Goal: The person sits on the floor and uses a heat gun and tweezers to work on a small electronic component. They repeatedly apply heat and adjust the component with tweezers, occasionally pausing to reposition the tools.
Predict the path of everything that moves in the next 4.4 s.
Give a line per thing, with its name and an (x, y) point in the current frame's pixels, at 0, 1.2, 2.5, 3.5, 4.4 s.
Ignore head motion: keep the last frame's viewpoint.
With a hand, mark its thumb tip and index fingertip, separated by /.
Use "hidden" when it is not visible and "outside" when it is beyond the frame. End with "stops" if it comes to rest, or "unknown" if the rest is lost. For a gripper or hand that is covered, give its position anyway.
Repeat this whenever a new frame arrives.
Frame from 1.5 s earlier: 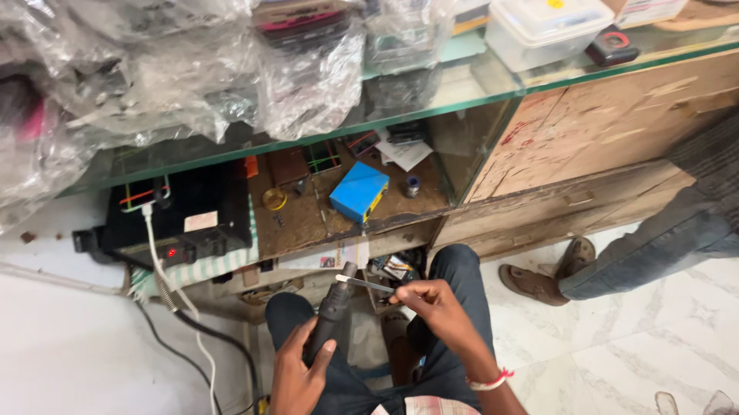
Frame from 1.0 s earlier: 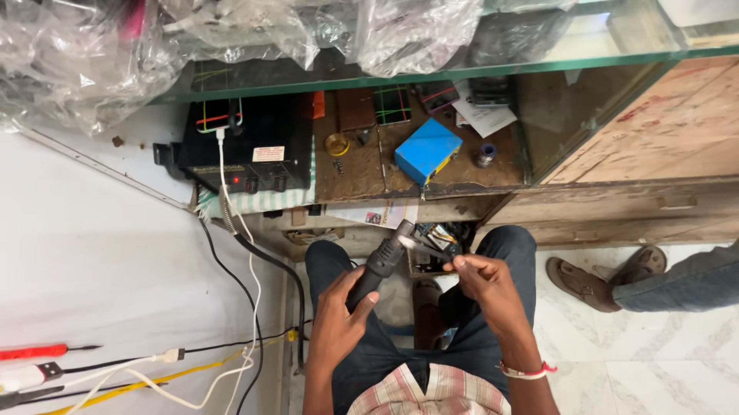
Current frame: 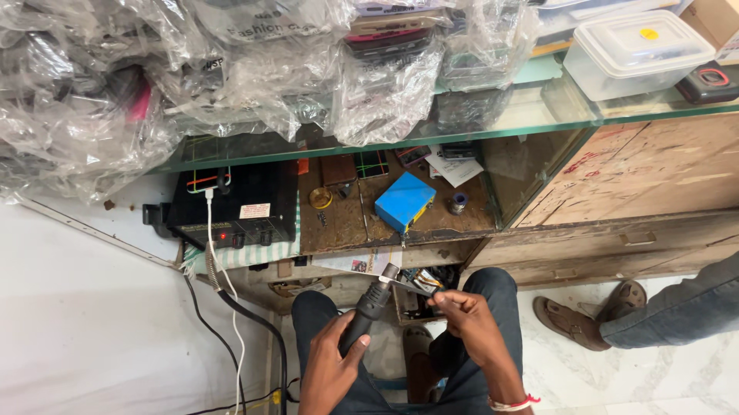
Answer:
black heat gun handpiece: (369, 305) (382, 320) (363, 346) (361, 335) (363, 298)
black tweezers with small metal component: (411, 288) (524, 264) (344, 345) (360, 279) (424, 273)
left hand: (371, 331)/(357, 313) (373, 337)/(366, 315) (343, 355)/(350, 326) (351, 342)/(353, 321) (362, 324)/(351, 303)
right hand: (438, 295)/(429, 306) (526, 293)/(508, 294) (378, 355)/(383, 356) (388, 294)/(377, 295) (428, 301)/(420, 311)

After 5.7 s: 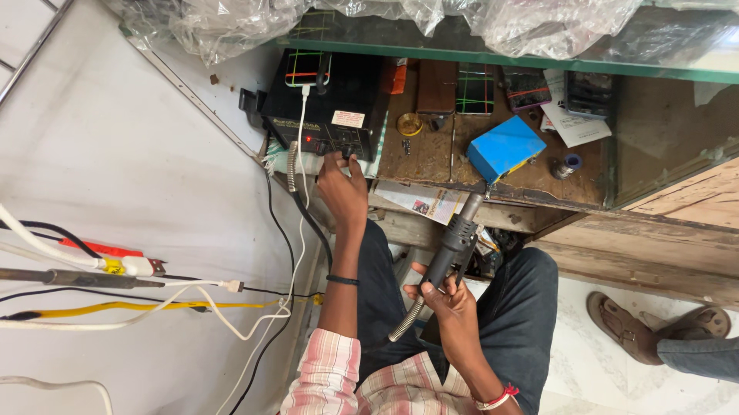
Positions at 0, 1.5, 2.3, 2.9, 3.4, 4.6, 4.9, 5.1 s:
black heat gun handpiece: (453, 246) (443, 246) (420, 295) (401, 306) (439, 298) (446, 299) (440, 286) (432, 276)
black tweezers with small metal component: (464, 263) (457, 261) (457, 310) (552, 292) (551, 247) (570, 239) (596, 272) (505, 281)
left hand: (352, 159)/(344, 156) (351, 158)/(343, 151) (425, 314)/(424, 282) (400, 304)/(405, 288) (412, 312)/(424, 289) (431, 313)/(421, 302) (424, 305)/(419, 291) (420, 296)/(412, 281)
right hand: (426, 286)/(443, 293) (419, 290)/(440, 297) (400, 334)/(436, 323) (521, 294)/(511, 298) (540, 276)/(529, 280) (570, 268)/(541, 273) (586, 288)/(552, 283) (519, 304)/(505, 310)

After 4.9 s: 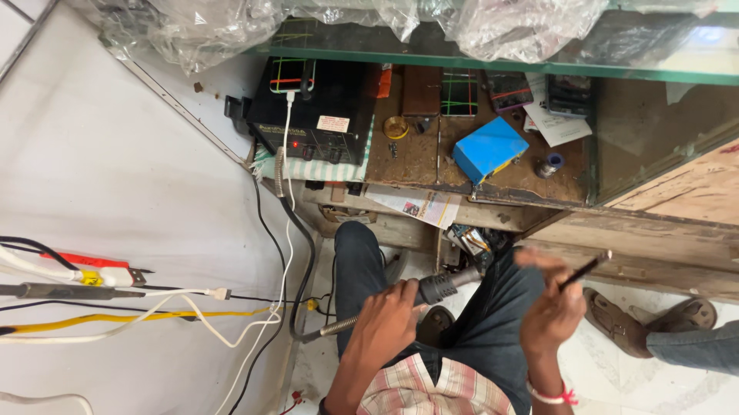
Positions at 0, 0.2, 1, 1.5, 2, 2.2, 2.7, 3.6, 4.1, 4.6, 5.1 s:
black heat gun handpiece: (432, 289) (424, 279) (421, 278) (420, 283) (428, 282) (430, 271) (427, 274) (409, 271) (389, 254) (379, 263) (336, 257)
black tweezers with small metal component: (583, 271) (496, 282) (457, 281) (459, 286) (472, 291) (466, 278) (473, 275) (470, 287) (436, 288) (470, 231) (426, 234)
left hand: (417, 308)/(411, 294) (413, 300)/(405, 285) (408, 299)/(402, 287) (412, 303)/(401, 288) (421, 305)/(406, 290) (422, 294)/(407, 277) (420, 294)/(407, 272) (419, 286)/(403, 267) (402, 275)/(393, 273) (389, 281)/(381, 276) (347, 270)/(343, 270)
right hand: (574, 287)/(541, 283) (510, 305)/(496, 311) (465, 300)/(476, 316) (464, 304)/(471, 315) (479, 311)/(488, 310) (475, 300)/(483, 295) (479, 291)/(481, 288) (439, 307)/(448, 309) (412, 302)/(425, 305) (468, 255)/(455, 246) (412, 229)/(430, 246)

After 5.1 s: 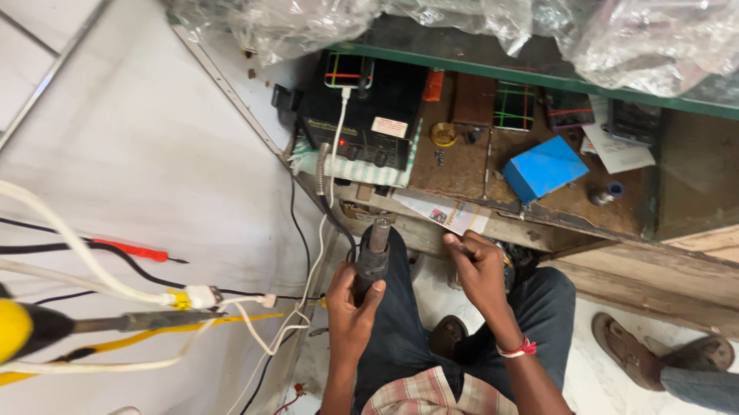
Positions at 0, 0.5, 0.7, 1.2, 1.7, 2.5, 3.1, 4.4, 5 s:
black heat gun handpiece: (372, 263) (362, 261) (365, 261) (370, 260) (386, 261) (426, 283) (422, 284) (376, 253) (406, 287)
black tweezers with small metal component: (462, 247) (416, 162) (407, 154) (404, 153) hidden hidden hidden (412, 147) (517, 225)
left hand: (383, 279)/(377, 277) (375, 277)/(369, 279) (378, 275)/(369, 281) (383, 276)/(371, 283) (399, 277)/(390, 279) outside/(320, 406) (423, 318)/(419, 301) (378, 277)/(384, 269) (405, 303)/(401, 295)
right hand: (449, 240)/(465, 259) (399, 154)/(418, 113) (391, 147)/(411, 110) (389, 145)/(414, 107) (395, 307)/(390, 290) (419, 334)/(408, 310) (414, 331)/(407, 310) (388, 137)/(404, 105) (491, 217)/(481, 208)

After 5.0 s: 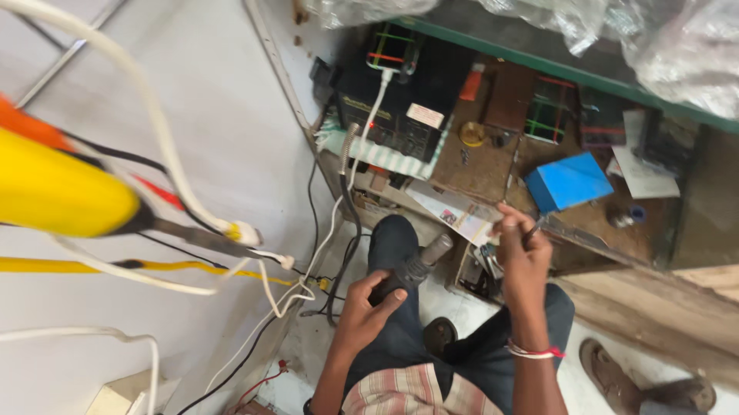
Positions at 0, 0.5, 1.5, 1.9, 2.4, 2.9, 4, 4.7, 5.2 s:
black heat gun handpiece: (408, 274) (409, 311) (456, 312) (470, 316) (470, 319) (445, 293) (469, 264) (488, 269) (521, 279)
black tweezers with small metal component: (531, 232) (650, 290) (573, 284) (555, 273) (548, 268) (547, 292) (468, 311) (484, 313) (513, 319)
black power plug: outside outside outside outside outside outside outside (273, 400) (320, 351)
left hand: (404, 289)/(401, 282) (415, 324)/(415, 299) (449, 330)/(438, 297) (460, 335)/(445, 301) (460, 335)/(447, 302) (446, 313)/(432, 289) (189, 406)/outside (278, 381)/(264, 397) (331, 341)/(317, 335)
right hand: (506, 218)/(498, 209) (637, 302)/(637, 260) (567, 291)/(550, 272) (550, 289)/(533, 270) (543, 286)/(526, 265) (531, 290)/(527, 299) (443, 315)/(440, 297) (459, 316)/(454, 294) (482, 321)/(479, 304)

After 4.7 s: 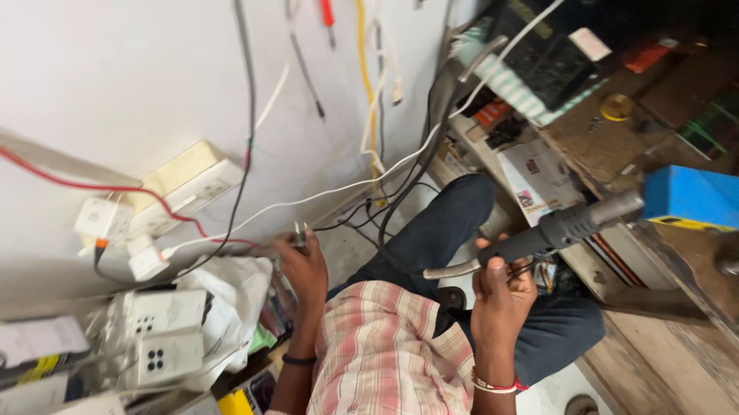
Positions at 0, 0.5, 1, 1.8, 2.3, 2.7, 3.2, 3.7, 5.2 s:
black heat gun handpiece: (552, 233) (579, 259) (582, 268) (566, 272) (560, 258) (565, 254) (559, 235) (536, 211) (481, 186)
black tweezers with small metal component: (522, 270) (547, 290) (555, 294) (538, 299) (533, 287) (536, 282) (536, 267) (512, 251) (645, 189)
black power plug: (300, 239) (346, 244) (348, 243) hidden hidden hidden hidden hidden hidden
left hand: (308, 233)/(291, 239) (357, 245)/(346, 235) (357, 236)/(362, 229) (398, 191)/(398, 196) (405, 204)/(403, 212) (405, 249)/(397, 251) (389, 311)/(361, 306) (509, 226)/(508, 237) (471, 193)/(469, 200)
right hand: (497, 259)/(502, 242) (516, 275)/(521, 262) (515, 281)/(521, 274) (514, 280)/(502, 270) (510, 273)/(502, 267) (515, 269)/(506, 259) (514, 256)/(502, 242) (493, 246)/(490, 228) (598, 182)/(605, 179)

